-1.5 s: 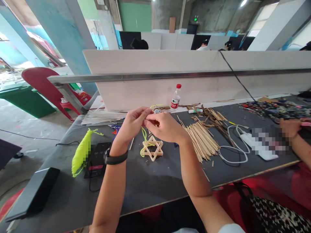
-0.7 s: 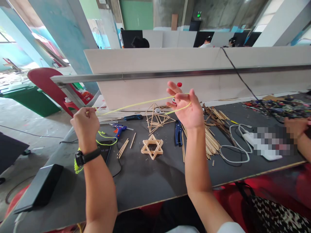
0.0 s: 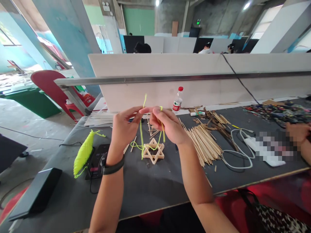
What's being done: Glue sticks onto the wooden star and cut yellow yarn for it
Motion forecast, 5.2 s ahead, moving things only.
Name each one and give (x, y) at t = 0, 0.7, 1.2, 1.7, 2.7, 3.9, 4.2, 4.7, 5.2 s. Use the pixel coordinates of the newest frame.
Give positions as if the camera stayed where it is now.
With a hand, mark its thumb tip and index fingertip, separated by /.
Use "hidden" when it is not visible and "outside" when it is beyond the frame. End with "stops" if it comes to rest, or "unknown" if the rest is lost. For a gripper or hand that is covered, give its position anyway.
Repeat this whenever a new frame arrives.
yellow yarn strand: (142, 139) (150, 135) (146, 138) (143, 138) (145, 141) (146, 141) stops
left hand: (145, 111)/(147, 110) (148, 115)/(150, 114) (151, 115)/(151, 118) (140, 117)/(134, 115) (149, 108)/(141, 123) (144, 108)/(139, 117) (146, 107)/(147, 116) (149, 111)/(148, 112) (152, 112)/(151, 110)
right hand: (155, 106)/(141, 116) (158, 97)/(148, 99) (155, 99)/(146, 99) (154, 99)/(148, 97) (147, 106)/(148, 102) (151, 106)/(147, 102) (153, 107)/(149, 101) (154, 106)/(150, 100) (154, 105)/(150, 97)

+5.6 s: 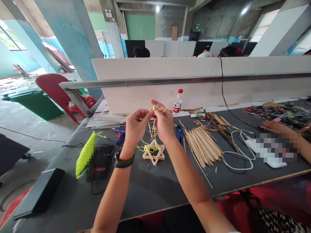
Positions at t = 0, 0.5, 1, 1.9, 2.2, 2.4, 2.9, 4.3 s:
yellow yarn strand: (148, 142) (145, 139) (142, 137) (143, 137) (142, 137) (142, 137) (142, 137) (145, 137)
left hand: (154, 112)/(153, 114) (154, 110)/(155, 116) (145, 107)/(144, 112) (152, 113)/(153, 118) (152, 113)/(153, 121) (152, 113)/(153, 120) (152, 113)/(153, 119) (148, 119)/(148, 126)
right hand: (153, 107)/(149, 100) (151, 106)/(150, 101) (150, 110)/(146, 108) (151, 109)/(148, 111) (151, 110)/(148, 113) (150, 111)/(148, 112) (151, 117)/(147, 115) (162, 104)/(161, 107)

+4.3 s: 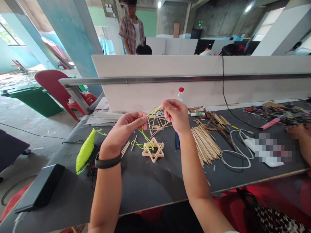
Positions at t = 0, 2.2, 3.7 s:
yellow yarn strand: (145, 135) (211, 113) (207, 127)
left hand: (148, 117)/(148, 123) (56, 110)/(48, 102) (171, 124)/(178, 116)
right hand: (162, 101)/(161, 104) (187, 96)/(187, 99) (172, 104)/(170, 107)

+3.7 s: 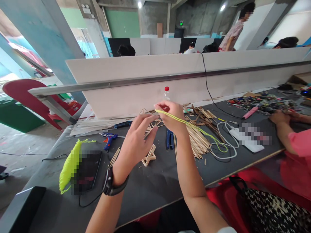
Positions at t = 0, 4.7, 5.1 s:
yellow yarn strand: (190, 125) hidden (155, 154)
blue cutting pliers: (169, 138) (169, 135) (169, 130)
right hand: (155, 105)/(154, 109) (165, 136)/(174, 138) (168, 126)/(170, 134)

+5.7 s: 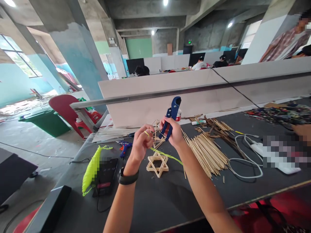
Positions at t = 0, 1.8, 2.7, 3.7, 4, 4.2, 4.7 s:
yellow yarn strand: (163, 154) (128, 125) (156, 161) (153, 175) (153, 171) stops
blue cutting pliers: (171, 118) (145, 148) (148, 128) (144, 131) (144, 130) (144, 130) (145, 128)
left hand: (151, 130)/(154, 133) (129, 121)/(130, 131) (129, 121)/(128, 134) (135, 121)/(139, 127) (136, 123)/(137, 130) stops
right hand: (164, 116)/(164, 123) (136, 153)/(144, 165) (146, 135)/(154, 126) (145, 134)/(147, 135) stops

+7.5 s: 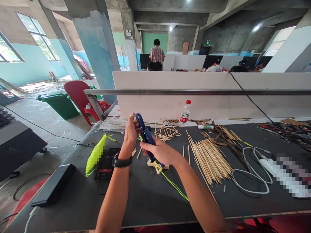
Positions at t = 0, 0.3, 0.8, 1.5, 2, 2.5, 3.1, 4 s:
yellow yarn strand: (163, 173) (163, 172) (163, 174) (160, 172) (157, 169) (160, 176) stops
blue cutting pliers: (146, 135) (149, 134) (151, 132) (173, 116) (191, 123) (180, 122) (196, 123) (189, 118)
left hand: (134, 112)/(133, 124) (140, 115)/(138, 124) (142, 114)/(137, 127) (131, 120)/(121, 127) (126, 111)/(120, 126) (175, 142)/(165, 144) (176, 147)/(162, 151) (177, 138)/(172, 141)
right hand: (139, 143)/(142, 146) (140, 141)/(145, 143) (142, 137)/(145, 142) (153, 129)/(154, 130) (185, 123)/(187, 129) (175, 111)/(177, 124) (186, 113)/(185, 125) (189, 109)/(181, 119)

